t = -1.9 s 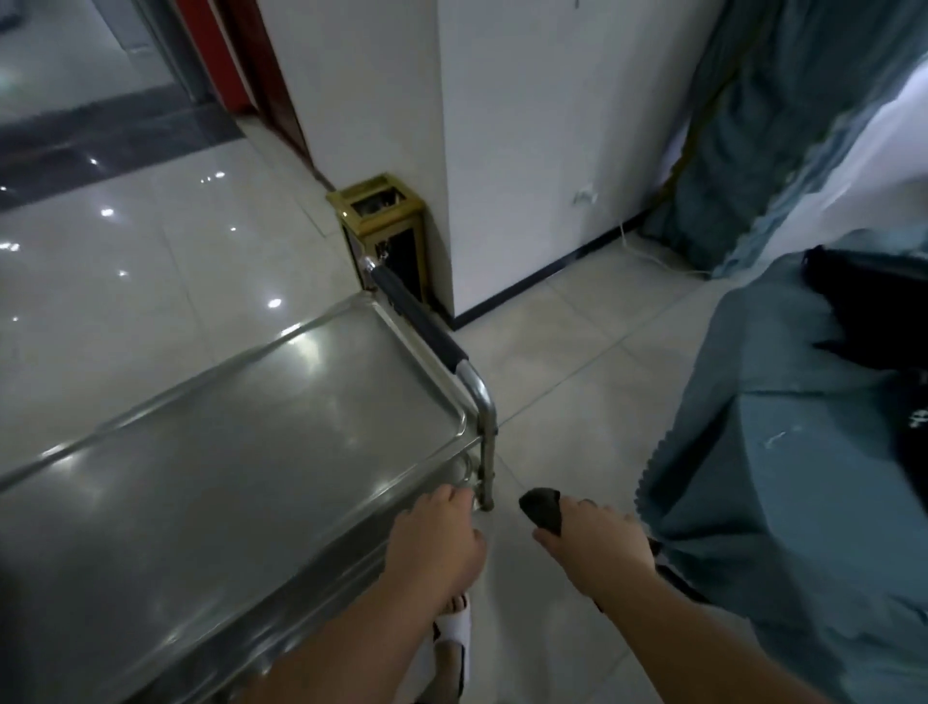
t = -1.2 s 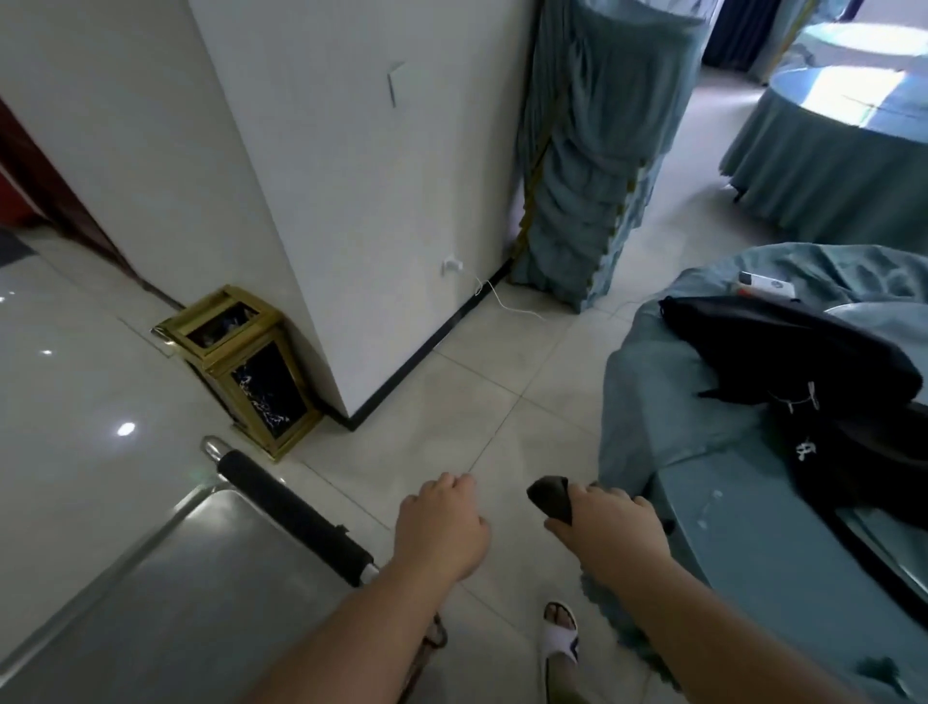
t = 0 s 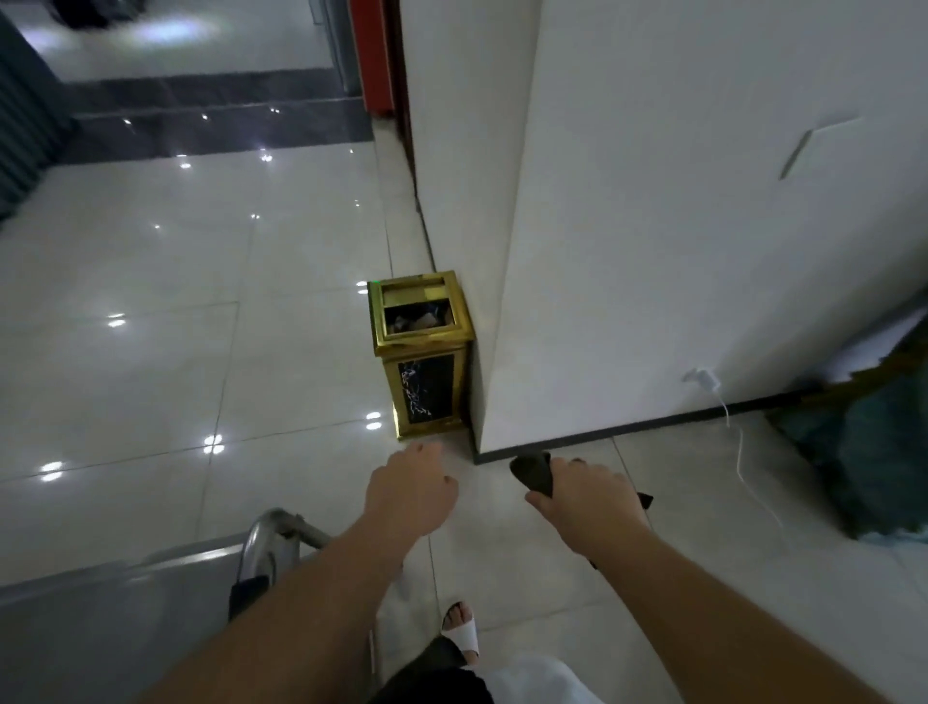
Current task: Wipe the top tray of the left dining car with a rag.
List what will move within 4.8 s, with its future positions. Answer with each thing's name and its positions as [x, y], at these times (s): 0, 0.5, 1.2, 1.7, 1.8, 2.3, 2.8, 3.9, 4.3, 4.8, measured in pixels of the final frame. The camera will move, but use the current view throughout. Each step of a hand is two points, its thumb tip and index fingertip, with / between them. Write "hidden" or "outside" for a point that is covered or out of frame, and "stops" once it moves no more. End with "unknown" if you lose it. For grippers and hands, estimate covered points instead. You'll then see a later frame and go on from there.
dark rag: [548, 480] [419, 346] [253, 307] [108, 340] [65, 365] outside [169, 457] [306, 592] [352, 599] [330, 606]
left hand: [447, 472]/[440, 452] [349, 369]/[332, 360] [202, 370]/[188, 379] [59, 411]/[41, 427] [38, 437]/[20, 456] [72, 468]/[73, 497] [261, 428]/[272, 452] [357, 564]/[357, 557] [356, 569]/[357, 563] [354, 571]/[352, 565]
right hand: [527, 486]/[555, 479] [403, 357]/[422, 354] [247, 319]/[261, 307] [105, 351]/[119, 339] [66, 375]/[79, 361] [12, 456]/[8, 454] [184, 450]/[175, 454] [317, 583]/[304, 595] [358, 586]/[353, 605] [334, 589]/[338, 612]

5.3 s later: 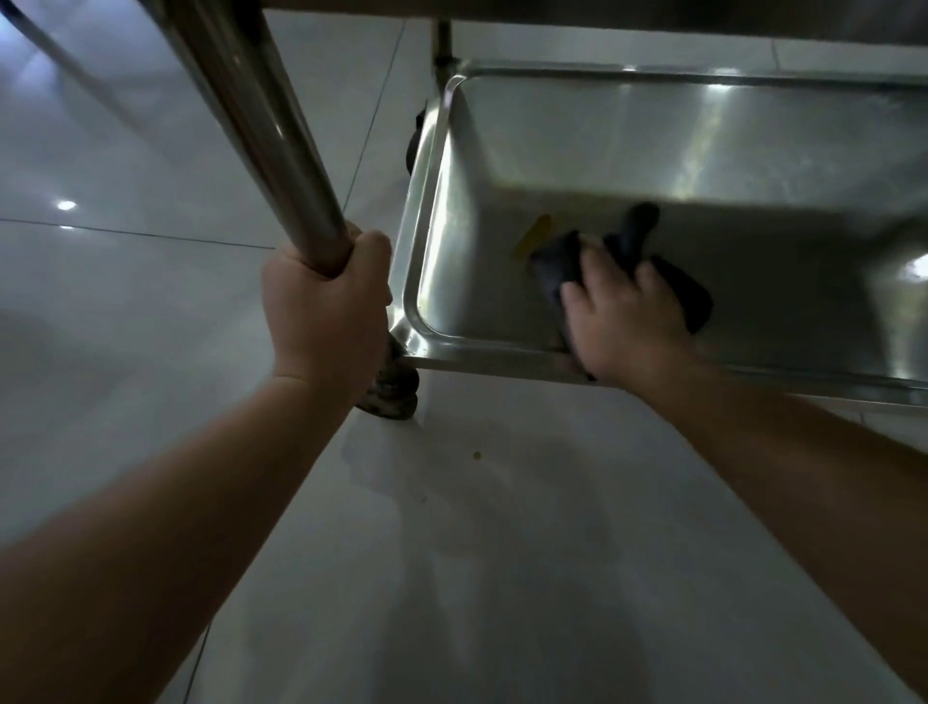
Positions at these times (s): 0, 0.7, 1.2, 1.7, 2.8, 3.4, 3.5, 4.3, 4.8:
dark rag: [609, 276] [789, 226] [435, 260] [526, 163] [608, 297] [776, 309] [879, 319] outside outside
left hand: [374, 249]/[371, 275] [374, 254]/[370, 273] [367, 264]/[370, 276] [371, 254]/[362, 289] [393, 376]/[348, 368] [720, 294]/[714, 298] [737, 300]/[722, 288] [816, 310]/[774, 264] [827, 321]/[774, 264]
right hand: [571, 281]/[581, 246] [762, 208]/[797, 204] [406, 290]/[387, 246] [495, 159]/[514, 133] [573, 317]/[567, 271] [759, 325]/[730, 280] [862, 327]/[829, 282] outside outside

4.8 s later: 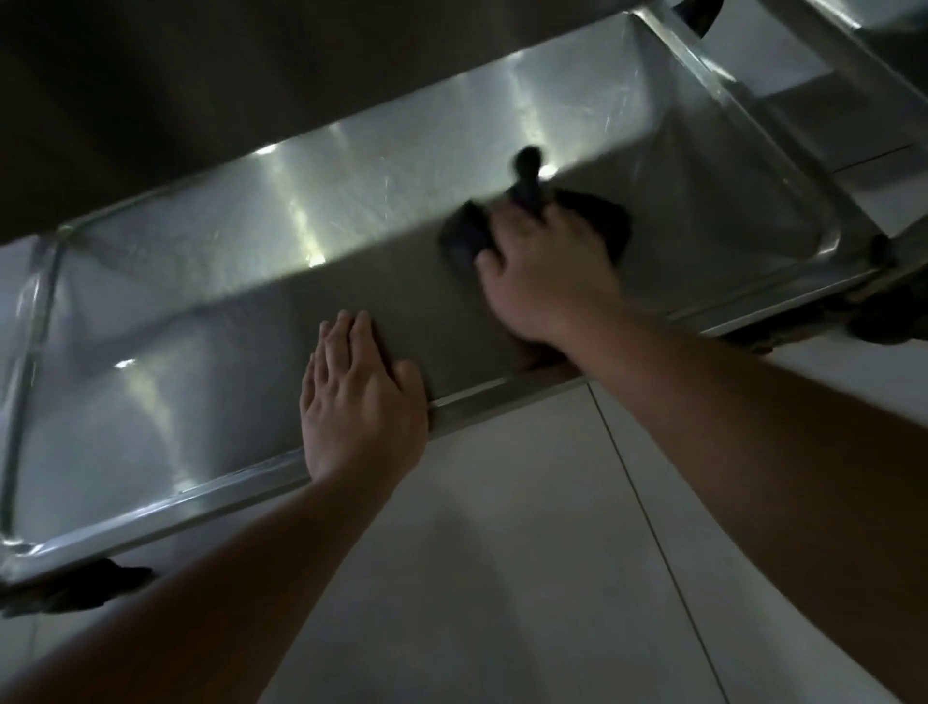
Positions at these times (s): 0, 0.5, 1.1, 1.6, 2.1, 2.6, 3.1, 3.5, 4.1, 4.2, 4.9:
dark rag: [532, 225] [694, 117] [742, 202] [441, 323] [320, 264] [438, 210] [231, 372] [270, 438] [276, 481] [283, 502] hidden
left hand: [394, 357]/[354, 310] [398, 361]/[355, 309] [399, 359]/[355, 311] [287, 381]/[274, 328] [146, 431]/[120, 394] [156, 435]/[123, 390] [143, 436]/[124, 393] [145, 431]/[132, 394] [192, 508]/[198, 456] [196, 518]/[201, 469] unknown
right hand: [486, 251]/[499, 208] [632, 124]/[669, 96] [693, 206]/[728, 172] [418, 361]/[419, 303] [270, 288]/[302, 244] [393, 225]/[426, 189] [193, 436]/[205, 355] [239, 511]/[245, 426] [264, 533]/[253, 470] [275, 556]/[266, 493] unknown

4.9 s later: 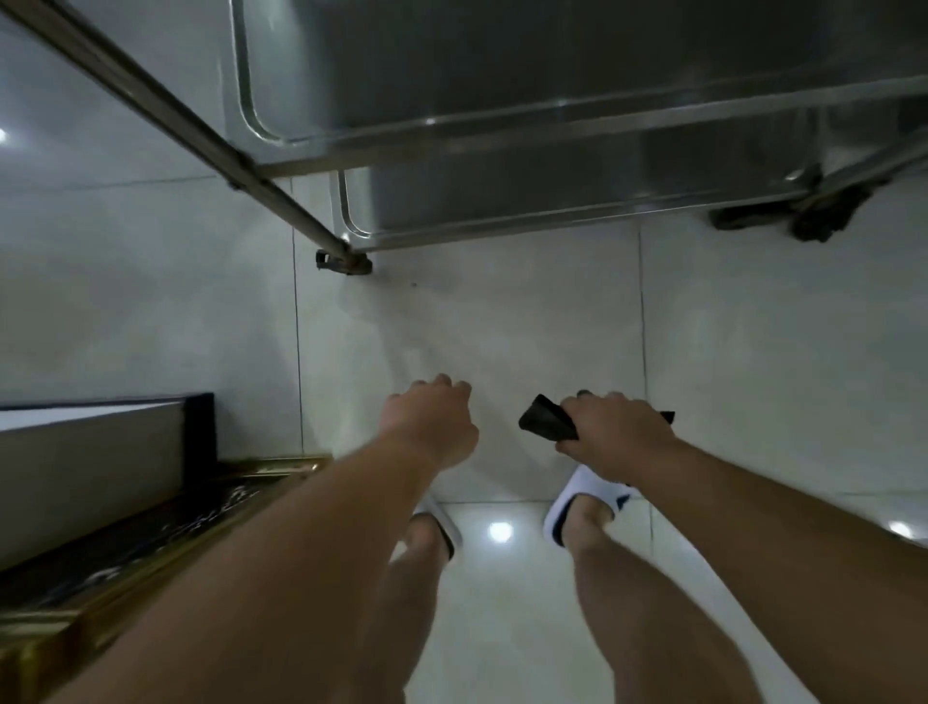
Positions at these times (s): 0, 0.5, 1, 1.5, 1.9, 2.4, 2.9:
dark rag: [568, 421] outside hidden hidden hidden hidden hidden
left hand: [459, 417]/[462, 386] [824, 345]/[725, 229] unknown
right hand: [556, 437]/[568, 419] outside unknown

